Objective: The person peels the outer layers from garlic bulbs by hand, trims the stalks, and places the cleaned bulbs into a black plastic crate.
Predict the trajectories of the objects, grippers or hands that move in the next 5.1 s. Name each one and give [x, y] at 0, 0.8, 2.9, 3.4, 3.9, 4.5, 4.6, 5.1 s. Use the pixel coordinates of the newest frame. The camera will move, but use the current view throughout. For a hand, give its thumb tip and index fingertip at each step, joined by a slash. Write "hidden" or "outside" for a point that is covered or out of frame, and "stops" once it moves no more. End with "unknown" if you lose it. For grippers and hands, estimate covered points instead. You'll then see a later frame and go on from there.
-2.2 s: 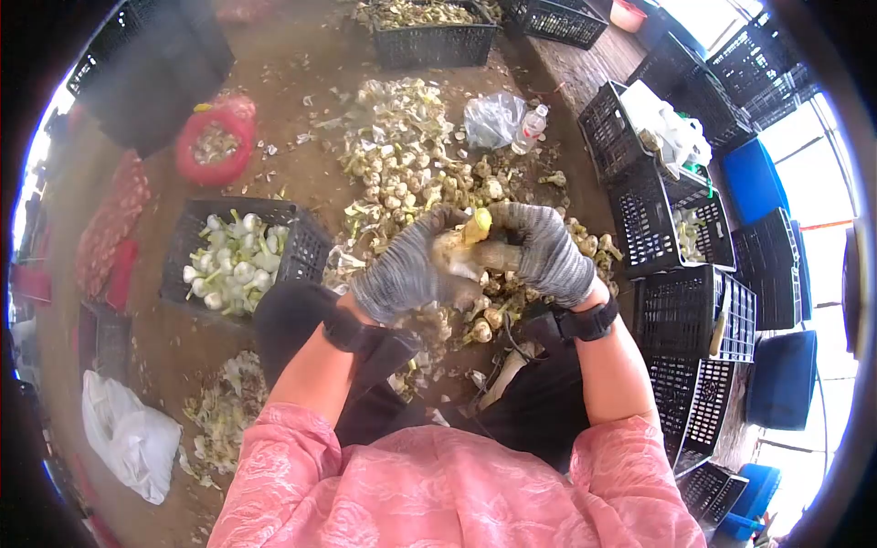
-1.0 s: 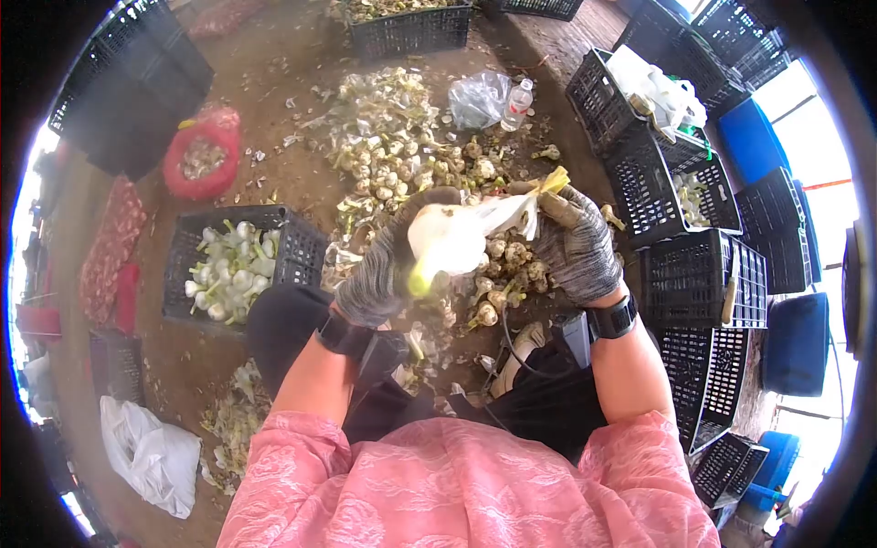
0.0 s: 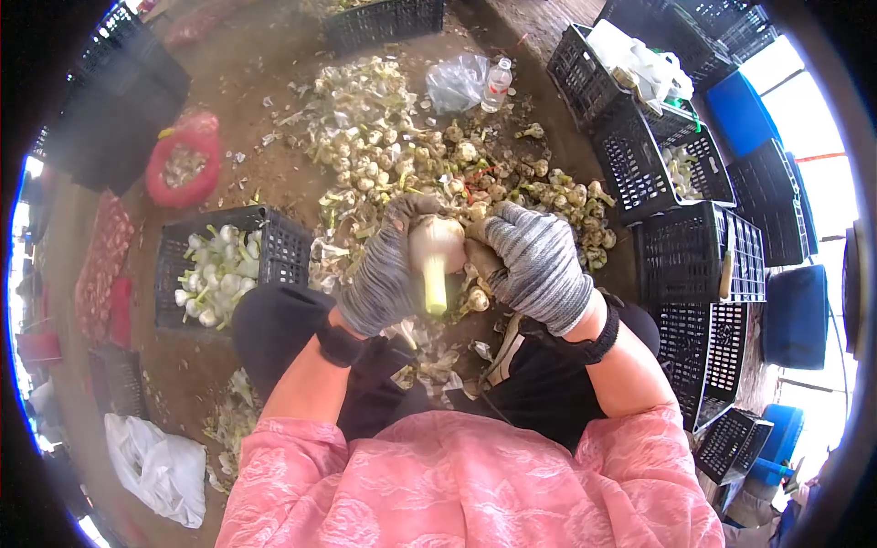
garlic bulb with short stalk: [436, 249] [432, 245] [467, 239] [397, 271] [404, 329] [509, 343] [525, 373] [563, 391]
left hand: [454, 259]/[443, 206] [452, 289]/[436, 196] [390, 210]/[425, 210] [370, 230]/[404, 238] [375, 320]/[390, 275] [437, 310]/[452, 271] [457, 332]/[472, 298] [516, 368]/[544, 348]
right hand: [473, 252]/[486, 243] [477, 252]/[478, 231] [494, 199]/[469, 193] [414, 294]/[409, 275] [441, 367]/[431, 345] [499, 425]/[512, 434] [499, 447]/[522, 458] [574, 433]/[592, 419]

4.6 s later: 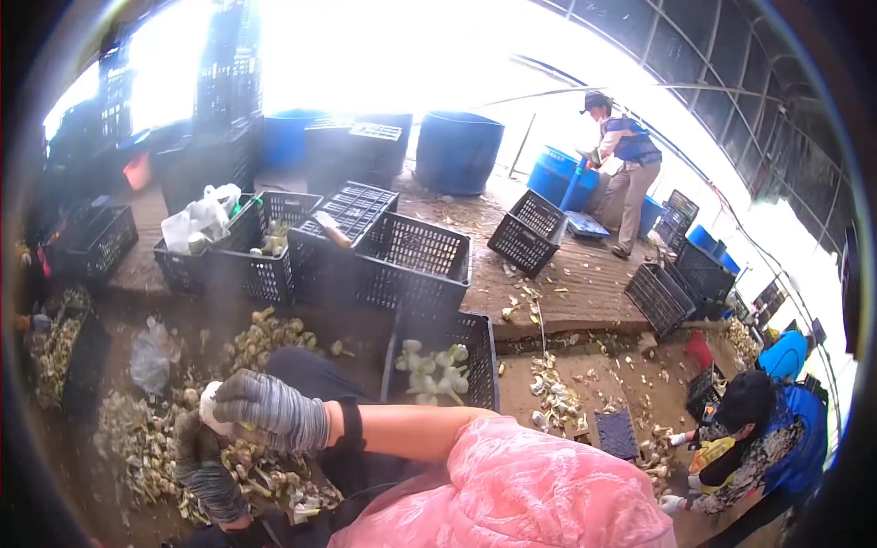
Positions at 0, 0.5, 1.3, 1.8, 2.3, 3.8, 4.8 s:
garlic bulb with short stalk: [215, 406] [232, 391] [328, 313] [345, 308] [388, 284] hidden hidden
left hand: [201, 432]/[191, 415] [204, 406]/[206, 391] [312, 322]/[310, 318] [306, 319]/[303, 314] [300, 352]/[298, 344] [170, 457]/[162, 450] [186, 383]/[159, 375]
right hand: [237, 433]/[218, 416] [265, 394]/[244, 380] [345, 338]/[336, 310] [360, 325]/[351, 305] [423, 271]/[404, 268] [210, 395]/[211, 394] [163, 366]/[159, 371]

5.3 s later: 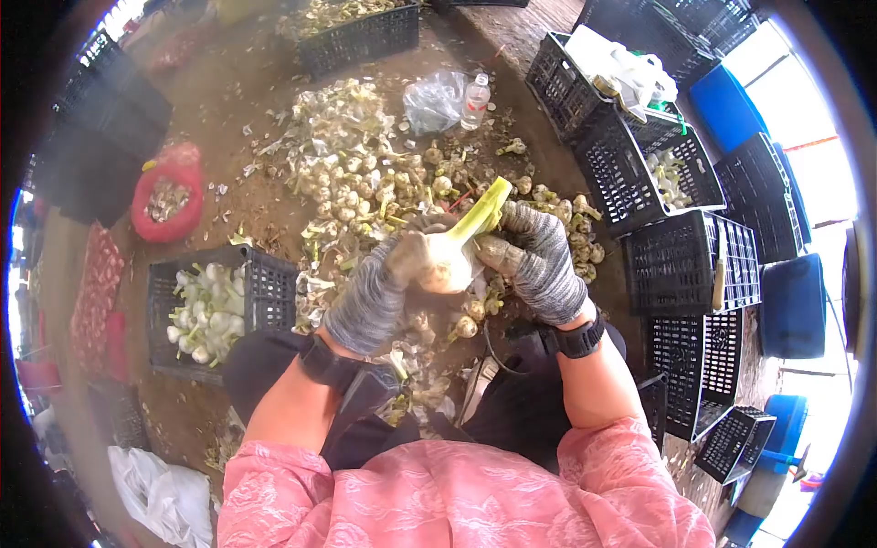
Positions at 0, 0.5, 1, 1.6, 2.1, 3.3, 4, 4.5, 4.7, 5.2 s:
garlic bulb with long green stalk: [447, 260] [427, 251] [428, 250] [391, 257] [416, 265] [416, 260] [416, 255] [416, 264] [409, 268] [404, 277]
left hand: [423, 238]/[467, 242] [396, 235]/[440, 241] [403, 251]/[420, 217] [403, 291]/[392, 207] [433, 306]/[408, 224] [448, 292]/[428, 230] [446, 266]/[415, 221] [454, 286]/[421, 236] [446, 293]/[405, 234] [435, 310]/[392, 244]
right hand: [485, 247]/[471, 230] [473, 248]/[458, 222] [494, 232]/[474, 217] [459, 275]/[448, 229] [457, 275]/[458, 251] [432, 281]/[445, 255] [444, 254]/[447, 243] [424, 284]/[446, 250] [426, 284]/[437, 249] [424, 296]/[435, 263]

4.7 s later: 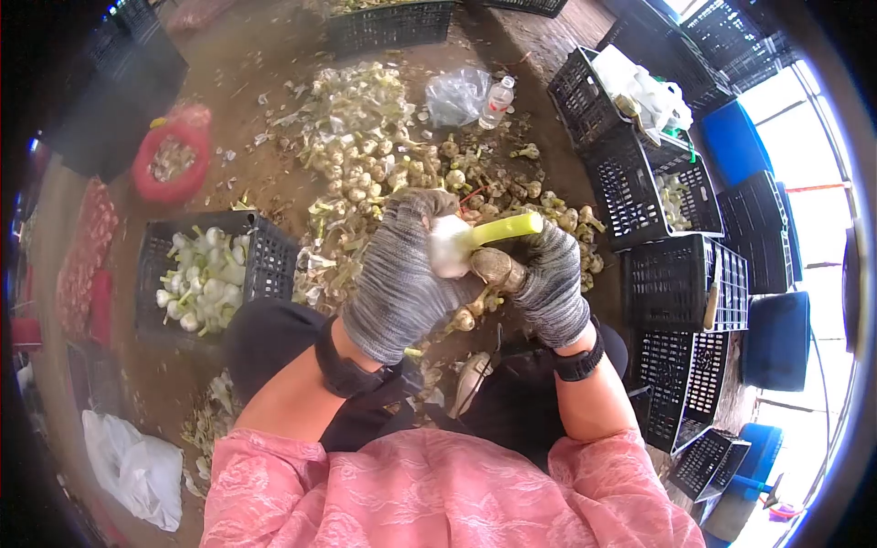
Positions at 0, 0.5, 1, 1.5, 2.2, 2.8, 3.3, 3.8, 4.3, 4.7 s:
garlic bulb with long green stalk: [454, 245] [448, 253] [451, 254] [454, 261] [451, 245] [478, 248] [490, 228] [477, 217] [477, 274] [450, 231]
white and green garlic skin: hidden hidden hidden hidden hidden hidden hidden hidden [535, 203] [556, 214]
left hand: [486, 274]/[455, 212] [472, 289]/[444, 219] [485, 297]/[462, 224] [485, 304]/[462, 227] [476, 283]/[448, 213] [448, 252]/[492, 230] [503, 268]/[488, 198] [494, 245]/[481, 184] [479, 306]/[501, 228] [456, 284]/[474, 255]
right hand: [472, 262]/[481, 231] [466, 274]/[478, 244] [471, 274]/[477, 249] [471, 289]/[481, 246] [479, 262]/[487, 246] [525, 249]/[525, 233] [533, 251]/[535, 225] [507, 253]/[525, 226] [567, 221]/[550, 210] [597, 219]/[562, 202]

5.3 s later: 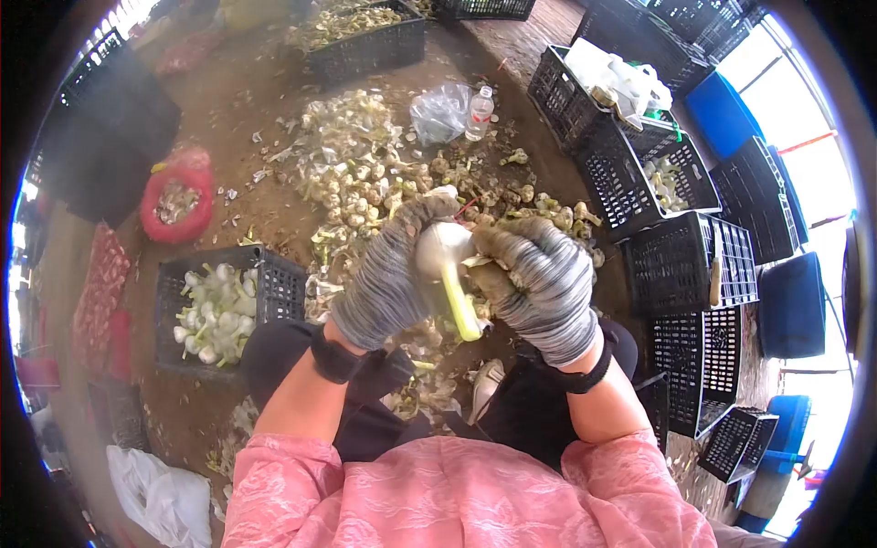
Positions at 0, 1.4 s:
garlic bulb with long green stalk: [445, 255] [474, 221]
left hand: [472, 288]/[452, 204] [447, 243]/[443, 220]
right hand: [481, 268]/[487, 241] [487, 240]/[494, 204]

